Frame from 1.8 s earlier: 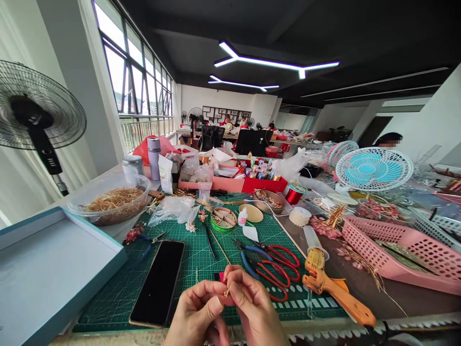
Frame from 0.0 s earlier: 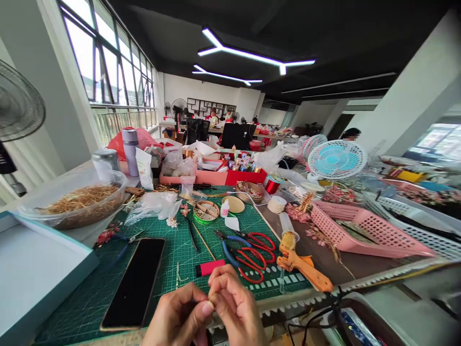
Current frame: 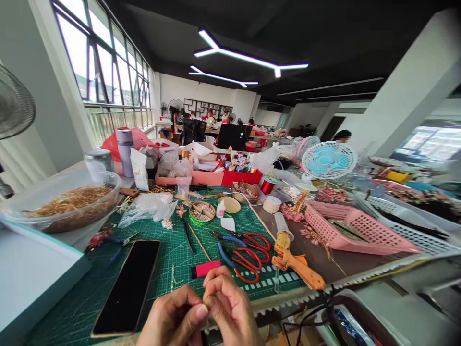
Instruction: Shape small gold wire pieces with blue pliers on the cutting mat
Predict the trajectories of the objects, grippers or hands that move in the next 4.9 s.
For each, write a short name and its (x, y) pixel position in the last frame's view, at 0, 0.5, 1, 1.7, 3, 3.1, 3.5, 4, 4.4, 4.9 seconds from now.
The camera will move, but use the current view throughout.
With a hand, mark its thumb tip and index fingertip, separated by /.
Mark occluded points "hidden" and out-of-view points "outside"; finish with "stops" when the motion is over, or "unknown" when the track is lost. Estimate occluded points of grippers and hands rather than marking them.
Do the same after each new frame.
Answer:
orange-red scissors: (242, 262) (242, 262) (245, 258) (253, 341) outside outside outside outside (254, 252) (229, 233)
small gold wire ornament: (205, 305) (201, 291) (193, 286) (221, 302) hidden hidden hidden hidden hidden hidden
left hand: (209, 303)/(205, 321) (203, 293)/(205, 313) (195, 290)/(197, 305) (221, 305)/(221, 317) outside outside outside outside (188, 260)/(182, 270) (180, 249)/(175, 257)
right hand: (207, 295)/(204, 303) (255, 246)/(253, 243) (248, 256)/(249, 254) outside/(255, 338) outside outside outside outside (248, 247)/(254, 247) (224, 244)/(225, 241)

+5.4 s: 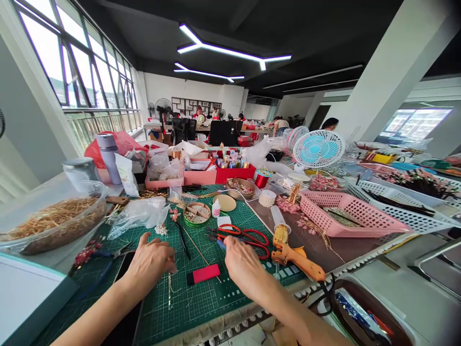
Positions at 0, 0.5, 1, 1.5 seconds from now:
blue-handled pliers: (221, 243) (230, 233) (238, 276) (225, 279)
left hand: (176, 261)/(172, 269) (175, 255)/(180, 261) (186, 250)/(183, 256) (201, 275)/(196, 280)
right hand: (232, 251)/(225, 248) (244, 226)/(239, 233) (243, 282)/(233, 283) (219, 298)/(208, 277)

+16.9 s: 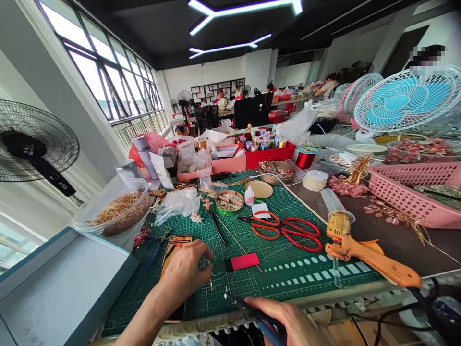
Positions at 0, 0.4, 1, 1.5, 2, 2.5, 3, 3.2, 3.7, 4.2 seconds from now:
blue-handled pliers: hidden (258, 319) (250, 305) (249, 306) (243, 307) (241, 307) (240, 306) stops
small gold wire ornament: hidden (225, 293) (220, 280) (219, 281) (214, 280) stops
left hand: (205, 265)/(211, 263) (210, 272)/(217, 276) (219, 263)/(214, 257) (221, 252)/(218, 250) (222, 261)/(217, 252) (224, 257)/(213, 248) (223, 250)/(212, 240) (220, 251)/(210, 241) stops

